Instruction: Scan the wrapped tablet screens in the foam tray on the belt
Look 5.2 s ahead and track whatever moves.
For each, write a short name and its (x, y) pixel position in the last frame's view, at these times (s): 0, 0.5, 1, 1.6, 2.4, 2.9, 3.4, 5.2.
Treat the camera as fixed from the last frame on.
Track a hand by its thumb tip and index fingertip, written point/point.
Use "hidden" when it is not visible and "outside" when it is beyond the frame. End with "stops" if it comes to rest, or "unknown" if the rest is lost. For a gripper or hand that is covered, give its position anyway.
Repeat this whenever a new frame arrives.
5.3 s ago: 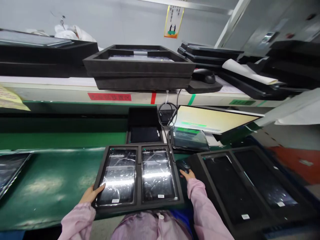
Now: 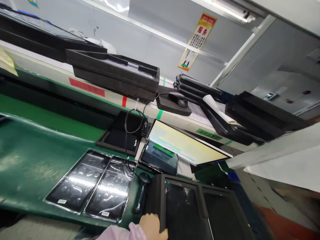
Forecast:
black foam tray with two wrapped tablets: (200, 213) (206, 214) (196, 218) (167, 192) stops
plastic-wrapped tablet screen: (80, 181) (80, 181) (80, 181) (87, 177) stops
plastic-wrapped tablet screen: (112, 189) (112, 189) (112, 189) (115, 185) (113, 180) (113, 182) (112, 183) (111, 186)
left hand: (166, 228)/(156, 224) (165, 228)/(155, 218) (124, 210)/(123, 215) (79, 178)/(79, 168) (83, 171)/(81, 162) stops

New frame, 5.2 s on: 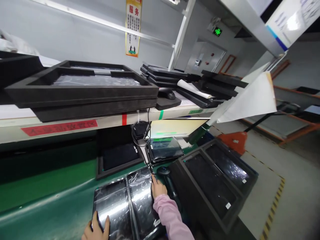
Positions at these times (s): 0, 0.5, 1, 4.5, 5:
plastic-wrapped tablet screen: (113, 213) (114, 213) (115, 213) (139, 202) (139, 202)
plastic-wrapped tablet screen: (145, 201) (144, 200) hidden (137, 200) (141, 203)
right hand: (153, 184)/(153, 176) (150, 175)/(154, 177) unknown

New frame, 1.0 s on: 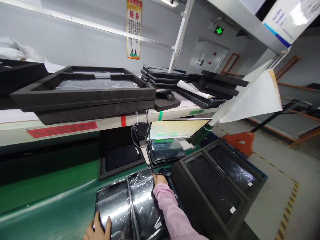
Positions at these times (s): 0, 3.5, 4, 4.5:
plastic-wrapped tablet screen: (114, 213) (138, 203) (138, 203) (122, 209)
plastic-wrapped tablet screen: hidden (138, 201) (142, 204) (146, 204)

